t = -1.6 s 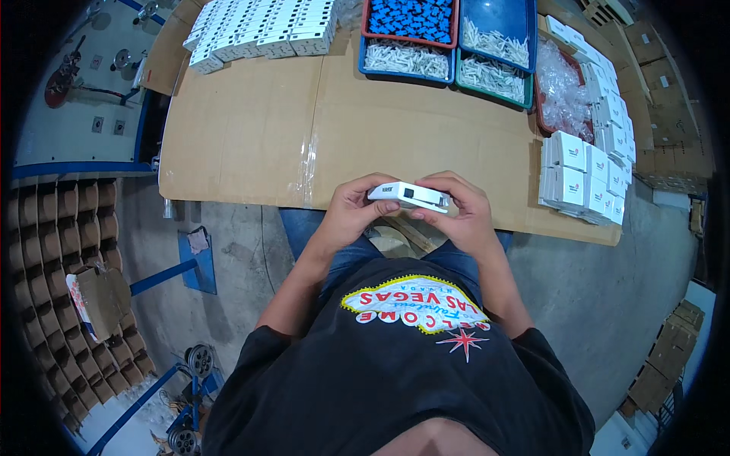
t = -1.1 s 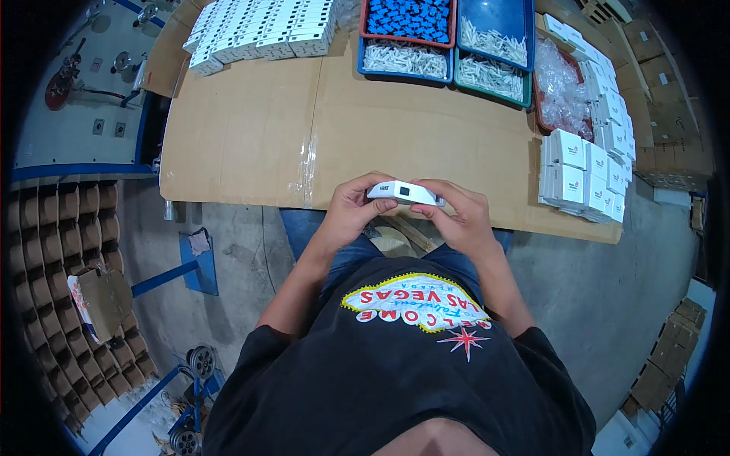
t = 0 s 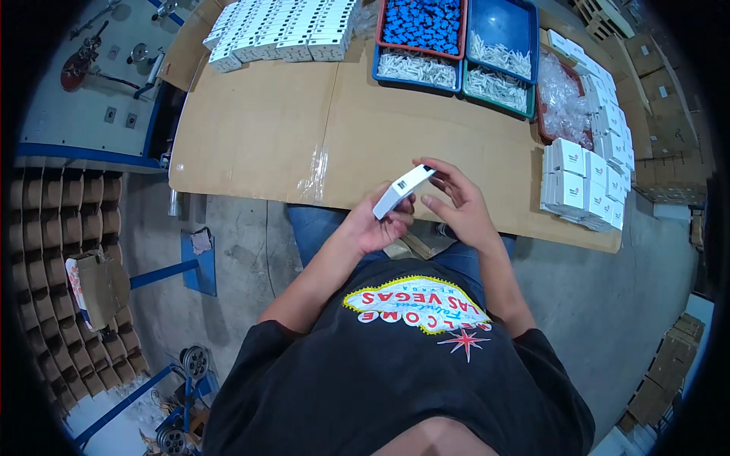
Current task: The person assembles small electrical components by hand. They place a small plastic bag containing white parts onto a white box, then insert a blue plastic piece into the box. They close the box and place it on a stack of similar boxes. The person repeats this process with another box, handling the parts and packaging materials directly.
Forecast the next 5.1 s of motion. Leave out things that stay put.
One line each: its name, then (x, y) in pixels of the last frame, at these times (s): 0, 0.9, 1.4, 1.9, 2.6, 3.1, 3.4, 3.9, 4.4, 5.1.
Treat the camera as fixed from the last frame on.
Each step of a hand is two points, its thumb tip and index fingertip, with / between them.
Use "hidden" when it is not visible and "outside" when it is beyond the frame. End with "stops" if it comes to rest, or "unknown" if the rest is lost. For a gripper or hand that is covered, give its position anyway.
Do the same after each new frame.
white plastic socket box: (404, 190) (365, 109) (264, 1) outside outside stops
left hand: (393, 181)/(411, 193) (269, 138)/(262, 132) (274, 144)/(258, 135) (279, 146)/(262, 136) (280, 146)/(262, 137) (279, 147)/(263, 139) (277, 147)/(262, 139) (274, 141)/(259, 132) (351, 198)/(338, 180) (348, 208)/(340, 190)
right hand: (428, 193)/(430, 158) (386, 112)/(386, 98) outside outside outside outside (295, 28)/(298, 18) (388, 205)/(386, 189) (409, 229)/(409, 214) (422, 242)/(422, 231)

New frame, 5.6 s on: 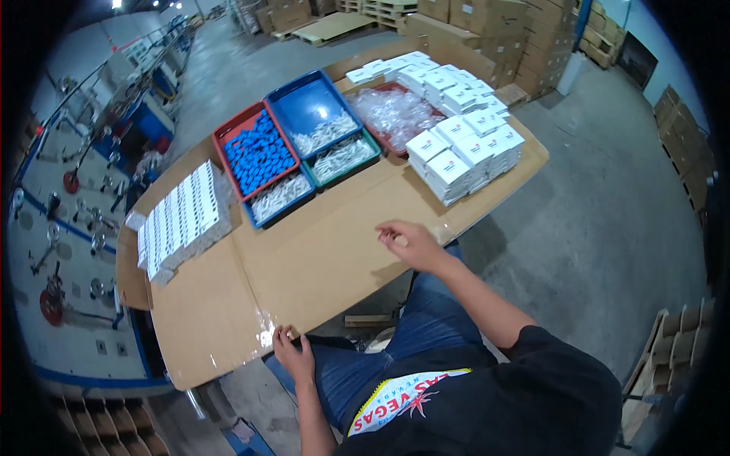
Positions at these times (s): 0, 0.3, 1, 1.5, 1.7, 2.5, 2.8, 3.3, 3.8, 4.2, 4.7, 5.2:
white plastic socket box base: hidden hidden hidden hidden hidden (366, 248) (340, 270) (336, 289) (340, 292) (340, 292) (338, 291) (345, 300)
white square box cover: hidden hidden hidden hidden hidden (371, 246) (345, 267) (340, 285) (343, 289) (342, 289) (343, 287) (349, 295)
left hand: (302, 337)/(289, 328) (300, 337)/(285, 329) (377, 271)/(357, 257) (381, 272)/(360, 258) (380, 272)/(360, 258) (362, 247)/(357, 228) (360, 280)/(328, 250) (326, 284)/(343, 269) (329, 286)/(348, 276) stops
right hand: (386, 239)/(381, 228) (458, 142)/(456, 132) (438, 94)/(444, 83) (431, 93)/(442, 81) (430, 86)/(441, 71) (383, 263)/(364, 216) (365, 297)/(335, 256) (340, 322)/(324, 264) (348, 314)/(332, 270) (351, 307)/(335, 272) (353, 300)/(334, 273) (355, 261)/(335, 279)

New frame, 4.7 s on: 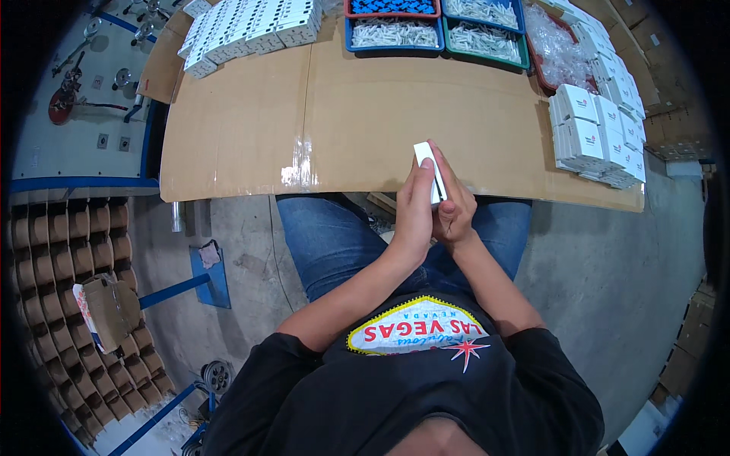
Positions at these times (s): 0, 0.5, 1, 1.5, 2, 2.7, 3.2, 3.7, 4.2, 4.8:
white plastic socket box base: (429, 173) (420, 184) (419, 188) (426, 180) (423, 171) (419, 173) (411, 176) (422, 188) (404, 186) (392, 172)
white square box cover: (438, 173) (428, 182) (427, 188) (434, 176) (430, 170) (426, 171) (419, 173) (427, 181) (409, 180) (401, 171)
left hand: (422, 158)/(438, 163) (410, 156)/(433, 163) (417, 171)/(418, 147) (415, 163)/(443, 173) (416, 166)/(438, 172) (415, 167)/(435, 173) (387, 155)/(419, 165) (379, 160)/(420, 171) (383, 165)/(417, 171) (389, 167)/(407, 170)
right hand: (449, 198)/(435, 150) (463, 153)/(420, 154) (421, 181)/(417, 150) (421, 193)/(427, 150) (422, 191)/(429, 150) (426, 187)/(425, 153) (417, 209)/(417, 164) (420, 203)/(421, 169) (415, 205)/(414, 173) (411, 196)/(409, 167)

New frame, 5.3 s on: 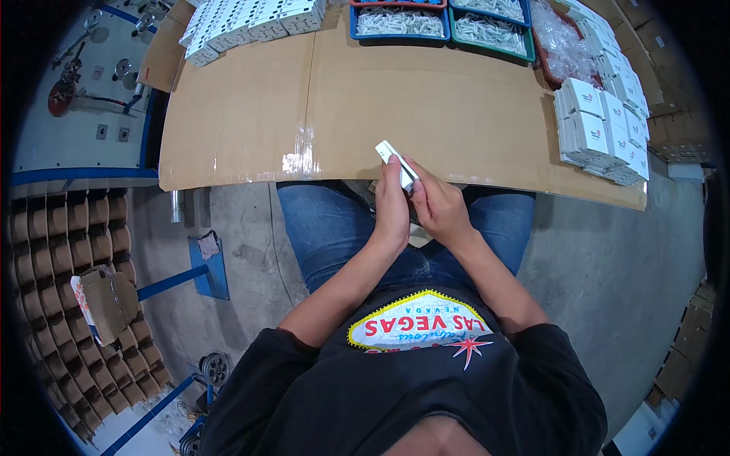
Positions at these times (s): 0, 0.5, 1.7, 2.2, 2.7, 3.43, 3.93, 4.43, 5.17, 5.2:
white plastic socket box base: (396, 164) (399, 171) (423, 170) (424, 177) (437, 178) (417, 177) (413, 176) (414, 175) (430, 179) (432, 177)
white square box cover: (403, 163) (406, 168) (431, 169) (436, 174) (444, 176) (426, 175) stops
left hand: (386, 157)/(409, 163) (388, 153)/(412, 157) (433, 212)/(404, 138) (434, 219)/(405, 144) (430, 206)/(420, 147) (410, 160)/(434, 164) (405, 164)/(429, 167) (412, 167)/(413, 161) (429, 205)/(417, 150) (431, 204)/(416, 151)
right hand: (415, 186)/(411, 158) (436, 164)/(422, 151) (427, 201)/(426, 148) (444, 203)/(431, 152) (440, 168)/(434, 144) (422, 192)/(426, 152) (424, 190)/(421, 154) (442, 189)/(424, 152) (435, 169)/(428, 153) (434, 170)/(430, 151)

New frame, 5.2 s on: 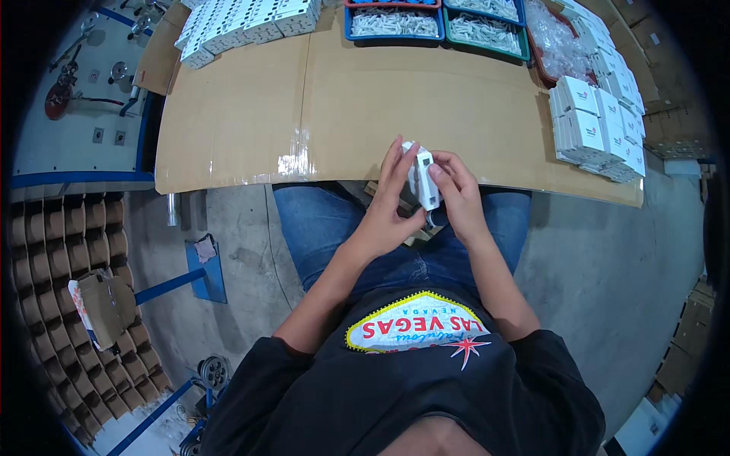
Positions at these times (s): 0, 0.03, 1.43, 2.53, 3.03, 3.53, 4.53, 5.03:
white plastic socket box base: (427, 179) (428, 177) (383, 176) (421, 181) (409, 185) (400, 175) (382, 141) (376, 142)
white square box cover: (414, 177) (417, 175) (392, 173) (427, 179) (424, 176) (456, 159) (439, 149) (437, 145)
left hand: (425, 205)/(413, 150) (427, 203)/(412, 151) (379, 170)/(399, 173) (405, 183)/(407, 161) (395, 163)/(424, 169) (377, 164)/(408, 162) (391, 155)/(354, 123) (350, 109)/(337, 96)
right hand: (431, 168)/(424, 153) (430, 170)/(426, 152) (401, 196)/(398, 166) (410, 185)/(418, 155) (410, 195)/(419, 152) (470, 150)/(454, 139) (450, 148)/(462, 128) (446, 151)/(456, 133)

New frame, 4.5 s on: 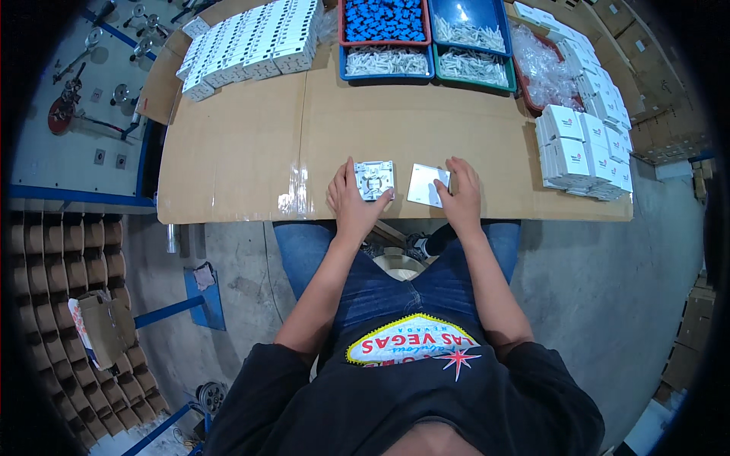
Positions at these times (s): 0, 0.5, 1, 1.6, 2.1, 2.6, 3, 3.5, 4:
small clear plastic bag: hidden hidden hidden hidden (530, 38) (537, 52) (426, 149) (441, 163) (429, 163)
left hand: (384, 192)/(348, 162) (344, 149)/(331, 135) (336, 154)/(327, 145) (336, 163)/(323, 157) (339, 161)/(327, 152) (335, 148)/(326, 138) (400, 160)/(405, 160) (422, 158)/(432, 156) (418, 158)/(420, 155)
right hand: (439, 183)/(450, 163) (436, 185)/(445, 168) (514, 92)/(512, 86) (533, 46)/(536, 47) (541, 37)/(542, 39) (543, 46)/(539, 46) (447, 151)/(444, 149) (461, 162)/(458, 161) (443, 149)/(436, 153)

